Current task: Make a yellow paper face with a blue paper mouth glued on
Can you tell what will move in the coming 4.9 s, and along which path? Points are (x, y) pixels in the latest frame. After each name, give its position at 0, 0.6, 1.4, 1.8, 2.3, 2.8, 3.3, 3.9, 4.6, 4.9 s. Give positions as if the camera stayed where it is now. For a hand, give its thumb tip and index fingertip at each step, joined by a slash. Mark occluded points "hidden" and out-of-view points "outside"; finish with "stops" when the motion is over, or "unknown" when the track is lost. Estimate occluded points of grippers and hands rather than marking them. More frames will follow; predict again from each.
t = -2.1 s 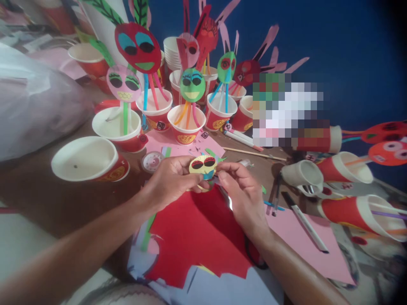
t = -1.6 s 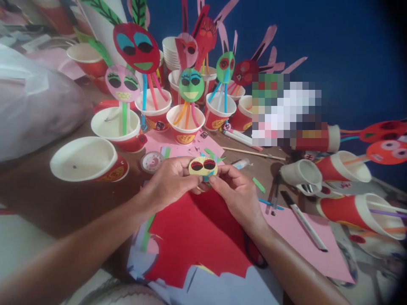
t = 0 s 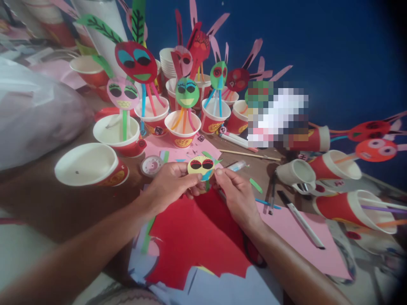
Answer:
yellow paper face: (200, 167) (200, 167) (199, 175) (208, 169) (206, 168) (203, 161) (205, 164) (205, 164) (206, 166) (207, 167)
blue paper mouth: (207, 175) (205, 177) (205, 185) (207, 179) (207, 176) (206, 171) (205, 174) stops
left hand: (203, 177)/(204, 181) (202, 177)/(202, 183) (205, 182)/(200, 189) (198, 169)/(202, 180) (201, 174)/(198, 184) (201, 168)/(200, 180) (202, 171)/(202, 182) (202, 174)/(205, 178) (203, 175)/(204, 179) (204, 177)/(206, 182)
right hand: (216, 171)/(214, 185) (208, 181)/(210, 189) (209, 178)/(208, 183) (217, 171)/(217, 180) (219, 170)/(216, 182) (225, 167)/(222, 164) (212, 174)/(213, 172) (216, 175)/(215, 178) stops

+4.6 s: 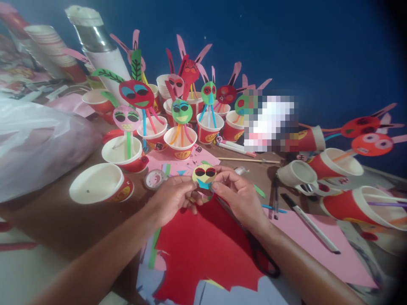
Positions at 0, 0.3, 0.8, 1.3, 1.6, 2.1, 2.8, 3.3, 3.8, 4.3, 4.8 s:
left hand: (203, 185)/(205, 188) (204, 186)/(206, 191) (202, 188)/(208, 192) (203, 188)/(208, 192) (203, 188)/(207, 193) (202, 189)/(207, 193) (207, 193)/(210, 194) (205, 197)/(209, 196) (204, 196)/(207, 197) stops

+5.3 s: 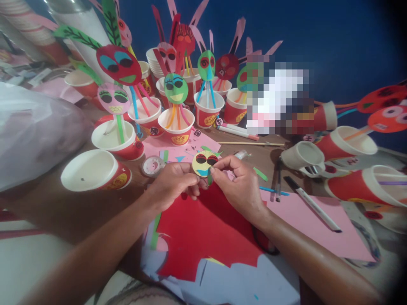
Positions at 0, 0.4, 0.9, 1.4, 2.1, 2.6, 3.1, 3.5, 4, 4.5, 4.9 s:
left hand: (198, 181)/(205, 184) (205, 177)/(205, 182) (202, 176)/(203, 182) (199, 174)/(198, 180) (199, 176)/(200, 180) (201, 171)/(199, 178) (201, 168)/(200, 175) (202, 168)/(199, 176) (204, 167)/(204, 175) (204, 166)/(205, 175) (199, 169)/(201, 174)
right hand: (214, 171)/(215, 174) (214, 171)/(215, 174) (213, 170)/(215, 172) (216, 160)/(212, 168) (208, 170)/(209, 176) (208, 170)/(210, 176) (209, 169)/(208, 173) (215, 170)/(207, 164) (213, 168)/(212, 171) stops

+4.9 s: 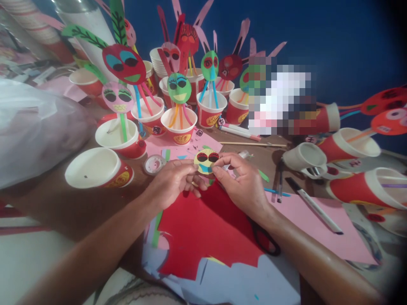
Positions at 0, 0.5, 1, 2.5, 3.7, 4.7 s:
right hand: (216, 167)/(215, 172) (216, 168)/(215, 172) (216, 168)/(214, 172) (216, 171)/(214, 174) (219, 164)/(219, 161) (215, 167)/(217, 174)

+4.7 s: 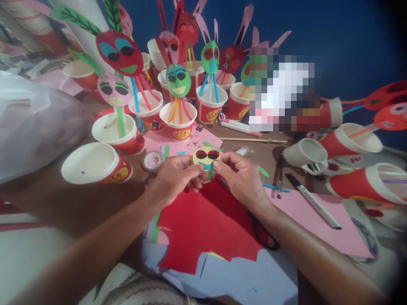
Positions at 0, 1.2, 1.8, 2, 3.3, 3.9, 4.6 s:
left hand: (205, 167)/(203, 175) (202, 166)/(203, 176) (200, 160)/(202, 173) (202, 162)/(199, 175) (202, 167)/(201, 175) (205, 171)/(206, 173) (207, 172)/(208, 173)

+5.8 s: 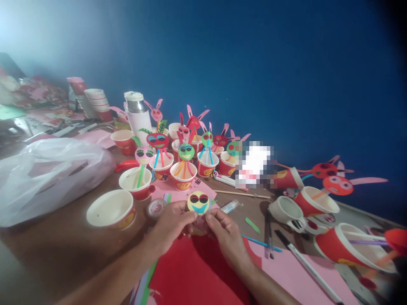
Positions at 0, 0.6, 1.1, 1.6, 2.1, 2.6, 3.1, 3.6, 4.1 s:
yellow paper face: (198, 202) (204, 205) (201, 206) (201, 209) (203, 263) (203, 256) stops
blue paper mouth: (200, 209) (204, 211) (204, 214) (203, 218) (199, 271) (200, 266) stops
left hand: (197, 213)/(196, 220) (198, 213)/(198, 222) (199, 214)/(197, 221) (198, 215)/(197, 221) (193, 263)/(182, 267) (193, 255)/(191, 255) (190, 288)/(201, 269) (191, 289)/(198, 276) (190, 293)/(199, 277)
right hand: (207, 214)/(205, 225) (208, 214)/(210, 226) (206, 216)/(210, 228) (215, 209)/(210, 215) (238, 194)/(233, 199) (238, 211)/(234, 219) (238, 224)/(236, 235) (224, 254)/(216, 260) (221, 274)/(210, 270)

